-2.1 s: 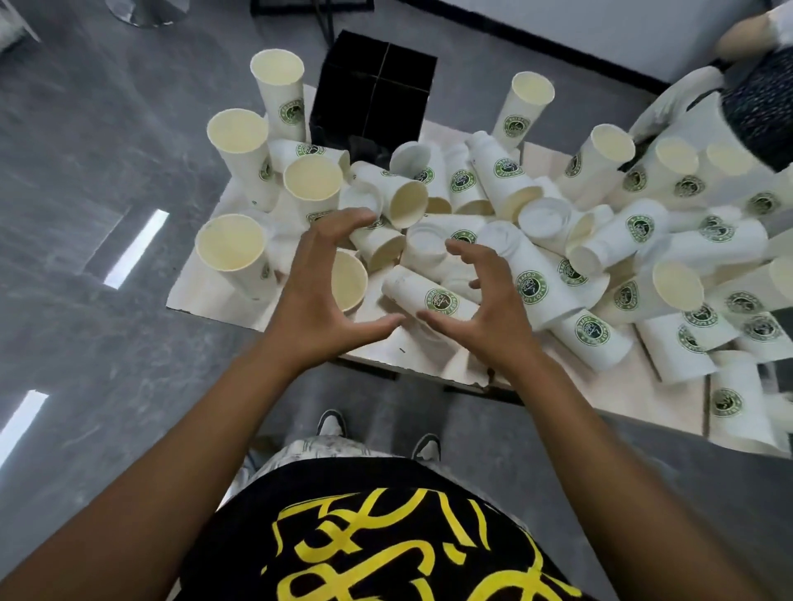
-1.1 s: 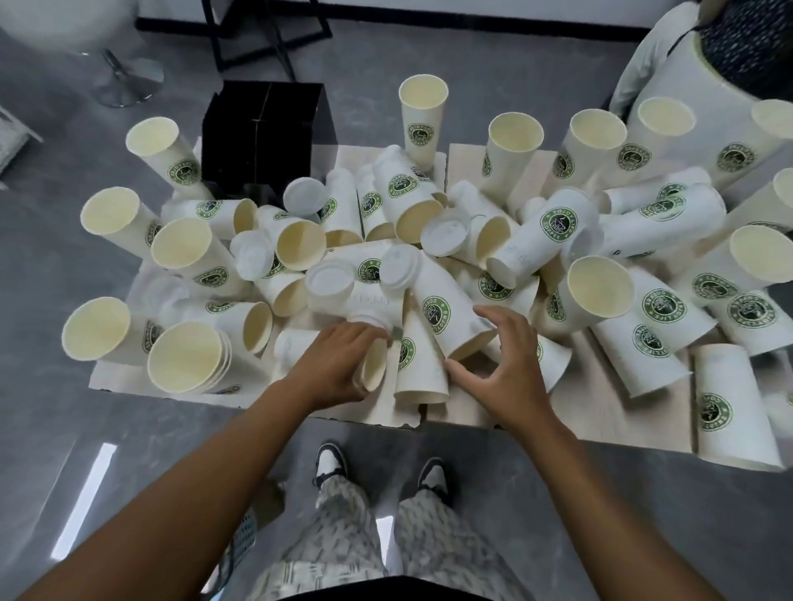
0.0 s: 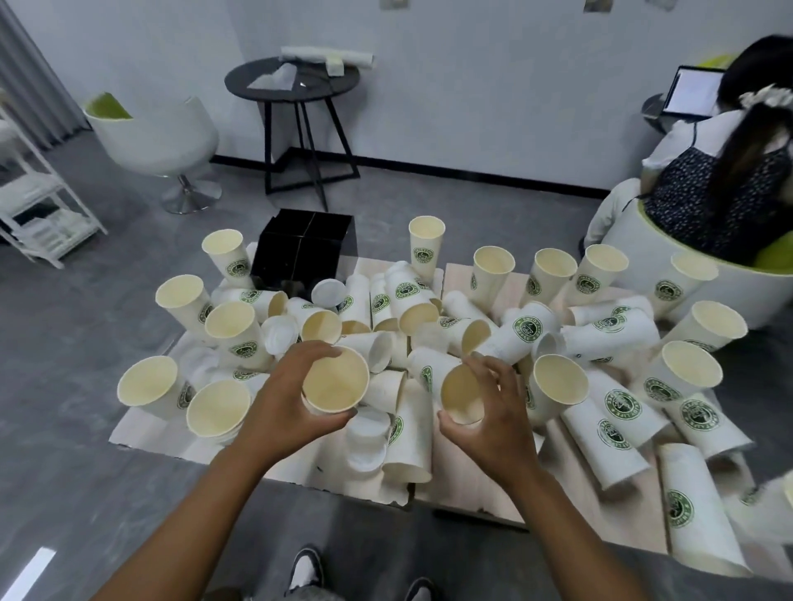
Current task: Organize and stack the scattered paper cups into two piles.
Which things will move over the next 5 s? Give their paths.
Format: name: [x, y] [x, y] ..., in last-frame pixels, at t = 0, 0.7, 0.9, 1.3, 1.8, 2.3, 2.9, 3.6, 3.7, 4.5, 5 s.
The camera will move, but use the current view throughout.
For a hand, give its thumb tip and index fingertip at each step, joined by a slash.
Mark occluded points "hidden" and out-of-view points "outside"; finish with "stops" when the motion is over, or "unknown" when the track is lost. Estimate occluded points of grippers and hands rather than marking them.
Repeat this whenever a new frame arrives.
white paper cup with green logo: [332, 379] [259, 336] [156, 312] [30, 307] [41, 298] [171, 359] [210, 400] stops
white paper cup with green logo: [446, 384] [370, 329] [273, 310] [151, 345] [174, 391] [140, 410] hidden hidden hidden hidden hidden
white paper cup with green logo: [159, 388] [159, 388] [159, 388] [159, 388] [159, 388] [159, 388] [159, 388] [159, 388] [159, 388] [162, 387] [121, 332]
white paper cup with green logo: [238, 335] [238, 335] [238, 335] [238, 335] [238, 335] [238, 335] [238, 335] [238, 335] [238, 335] [197, 294] [129, 296]
left hand: [355, 415]/[339, 354] [281, 372]/[241, 303] [172, 347]/[111, 271] [49, 338]/outside [20, 333]/outside [157, 393]/[103, 311] [165, 403]/[120, 335] [128, 383]/[103, 329] [130, 388]/[111, 335] [156, 406]/[150, 347] [110, 358]/[80, 293]
right hand: [442, 417]/[464, 356] [355, 364]/[367, 289] [258, 352]/[264, 268] [143, 380]/[156, 304] [167, 425]/[184, 353] [180, 401]/[193, 311] [186, 400]/[188, 323] [204, 340]/[214, 294] [209, 338]/[214, 294] [182, 315]/[179, 268] [116, 327]/[104, 242]

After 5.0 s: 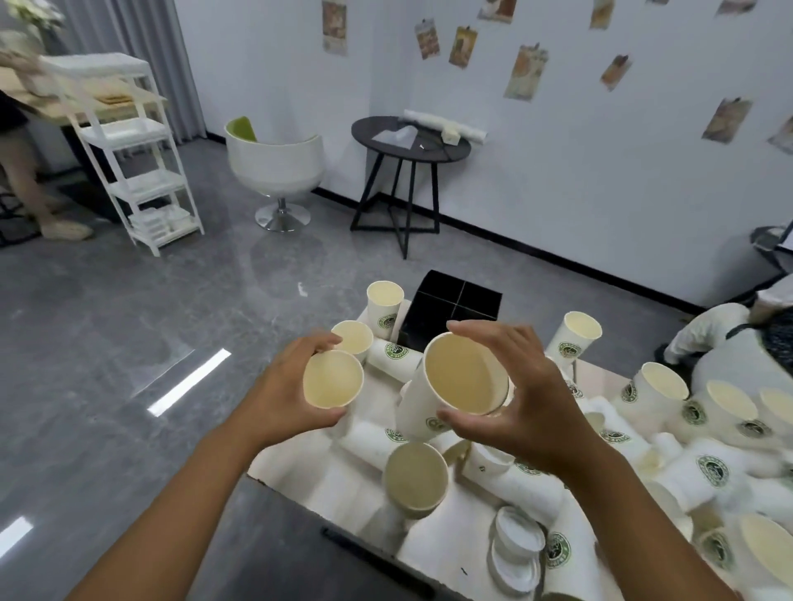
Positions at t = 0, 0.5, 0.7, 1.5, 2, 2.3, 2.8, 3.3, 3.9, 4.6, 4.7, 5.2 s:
white paper cup with green logo: [332, 380] [341, 350] [349, 348] [411, 454] [417, 481] stops
white paper cup with green logo: [451, 384] [429, 451] [429, 470] [442, 522] hidden hidden hidden hidden hidden hidden hidden hidden
white paper cup with green logo: [458, 394] [458, 394] [458, 394] [458, 394] [458, 394] [458, 394] [458, 394] [458, 394] [461, 391] [532, 370] [535, 382] [487, 445]
left hand: [342, 414]/[340, 345] [368, 388]/[333, 296] [378, 388]/[337, 288] [459, 509]/[444, 409] [474, 538]/[459, 457] [465, 508]/[449, 454] [370, 389]/[365, 345] [374, 366]/[372, 325] [432, 379]/[435, 346] [451, 404]/[453, 339] [456, 423]/[455, 349] [448, 521]/[437, 417]
right hand: [441, 416]/[450, 329] [418, 481]/[423, 399] [415, 500]/[420, 408] [470, 548]/[476, 441] [498, 547]/[494, 457] [517, 517]/[517, 448] [475, 434]/[487, 388] [462, 405]/[487, 379] [458, 410]/[486, 375] [534, 401]/[566, 326] [540, 417]/[585, 331] [497, 504]/[530, 397]

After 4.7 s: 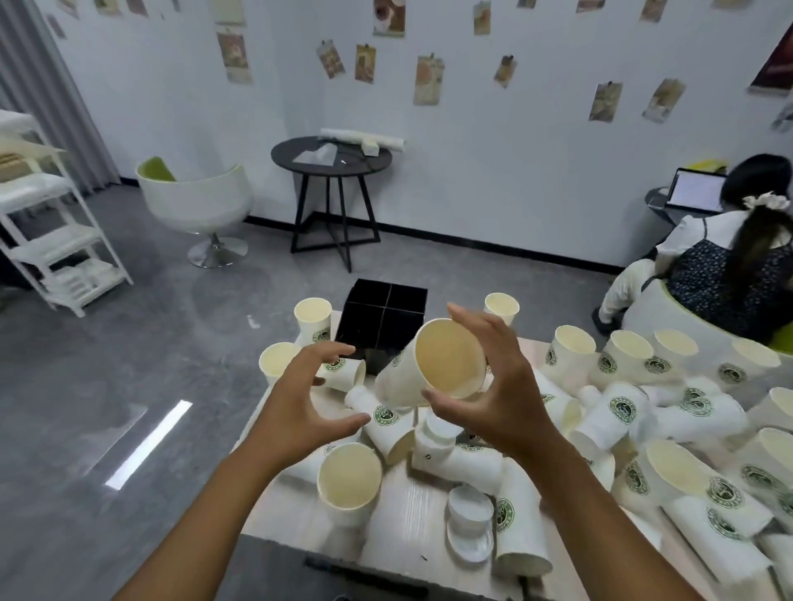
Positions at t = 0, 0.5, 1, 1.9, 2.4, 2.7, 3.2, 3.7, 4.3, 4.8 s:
white paper cup with green logo: [431, 364] [393, 431] [358, 441] [347, 475] stops
white paper cup with green logo: [495, 374] [495, 374] [495, 374] [495, 374] [495, 374] [495, 374] [501, 385] [501, 371] [491, 355] [475, 320]
white paper cup with green logo: [547, 405] [547, 405] [547, 405] [547, 405] [547, 405] [547, 405] [547, 405] [542, 404] [535, 389] [550, 329]
left hand: [365, 417]/[352, 349] [351, 508]/[322, 414] [334, 492]/[298, 403] [416, 421]/[424, 384] [476, 395]/[505, 366] [488, 397]/[527, 373] [490, 401]/[530, 378] [499, 398]/[523, 362] [494, 376]/[507, 338] [482, 345]/[488, 295]
right hand: [426, 394]/[450, 310] [386, 481]/[403, 378] [344, 483]/[353, 388] [468, 446]/[480, 406] [541, 430]/[555, 398] [566, 431]/[580, 402] [592, 434]/[615, 408] [556, 417]/[567, 413] [547, 399]/[547, 395] [561, 338]/[558, 339]

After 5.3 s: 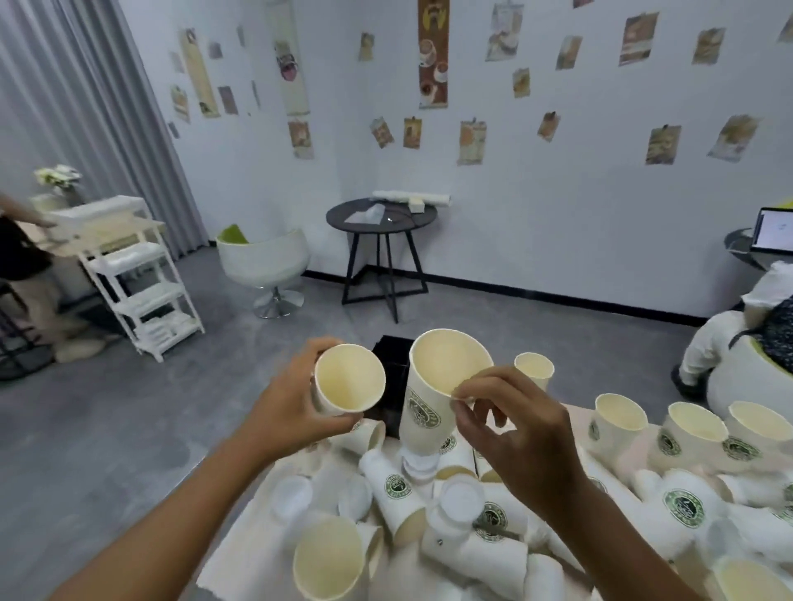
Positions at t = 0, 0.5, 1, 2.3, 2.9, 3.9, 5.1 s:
white paper cup with green logo: [347, 380] [223, 439] [190, 423] [330, 506] [324, 513] [331, 562] [331, 562]
white paper cup with green logo: [439, 390] [289, 532] [301, 573] outside hidden hidden hidden
left hand: [360, 421]/[346, 351] [231, 491]/[199, 412] [192, 488]/[140, 394] [305, 558]/[288, 466] [301, 563]/[285, 464] [432, 476]/[443, 440] [683, 551]/[660, 478]
right hand: [461, 398]/[465, 397] [313, 527]/[313, 526] [313, 586]/[314, 568] [336, 586]/[350, 545] [323, 562]/[344, 521] [506, 543]/[522, 501] [736, 530]/[750, 493]

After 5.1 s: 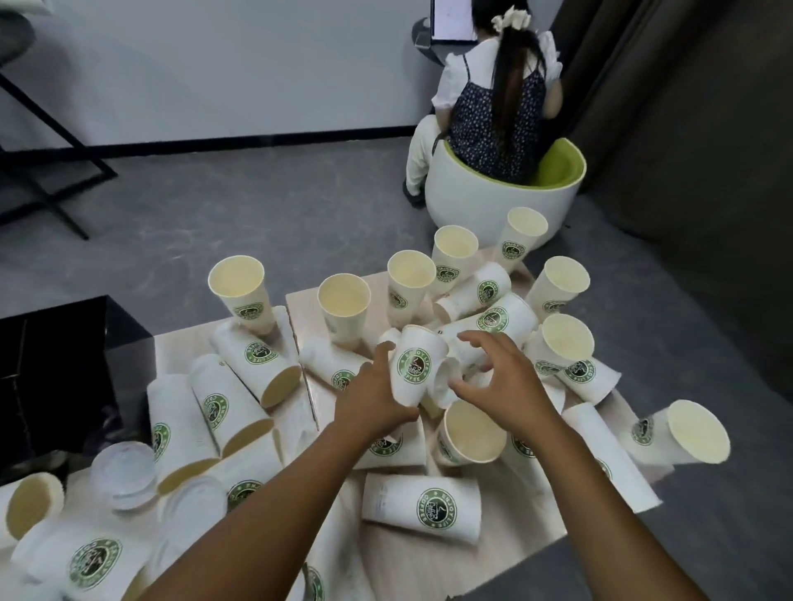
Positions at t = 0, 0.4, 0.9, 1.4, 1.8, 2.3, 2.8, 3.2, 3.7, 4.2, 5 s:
white paper cup with green logo: [414, 366] [373, 360] [419, 332] [459, 305] [444, 296] [172, 351] hidden hidden hidden hidden outside
white paper cup with green logo: [489, 326] [489, 326] [489, 326] [482, 335] [486, 332] [364, 340] hidden hidden hidden hidden hidden
left hand: [421, 417]/[393, 351] [391, 420]/[357, 337] [418, 392]/[399, 306] [466, 355]/[445, 284] [452, 347]/[436, 277] [214, 457]/[141, 373] unknown
right hand: [452, 382]/[457, 339] [473, 402]/[484, 356] [511, 367]/[528, 326] [516, 326]/[519, 288] [511, 314]/[509, 314] [394, 321]/[401, 322] unknown

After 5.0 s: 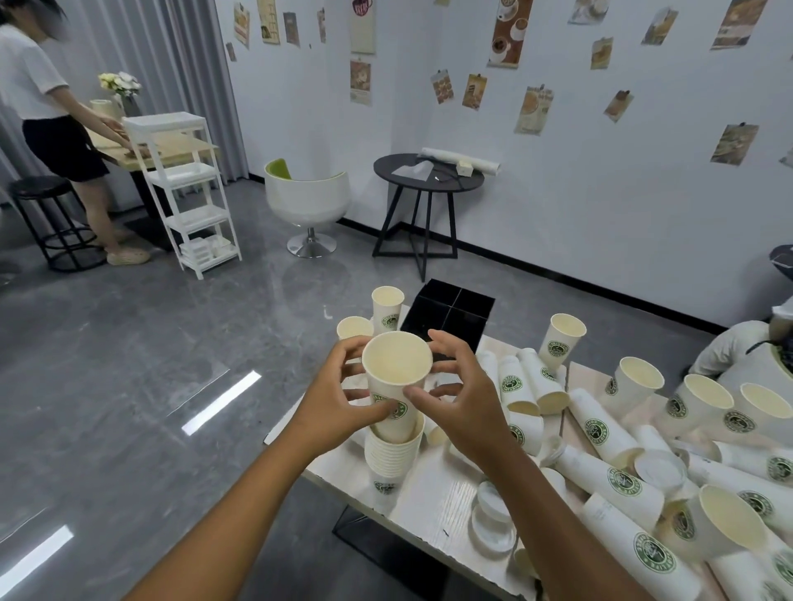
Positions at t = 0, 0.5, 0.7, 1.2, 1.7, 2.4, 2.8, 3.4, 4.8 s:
white paper cup with green logo: [396, 382] [398, 419] stops
white paper cup with green logo: [638, 548] [638, 548] [638, 548] [638, 548] [632, 551] [686, 590] [713, 593] [739, 546] [324, 255]
white paper cup with green logo: outside outside outside outside outside outside [768, 600] outside [398, 360]
left hand: [397, 403]/[374, 339] [425, 423]/[409, 364] [490, 437]/[484, 382] [630, 527]/[630, 481] [666, 599]/[687, 565] outside/[732, 570] outside/[751, 557] outside/[790, 520] [347, 272]/[291, 216]
right hand: [405, 386]/[431, 332] [443, 444]/[465, 396] [502, 459]/[526, 414] [679, 582]/[711, 541] outside/[739, 590] outside outside outside [425, 367]/[421, 354]

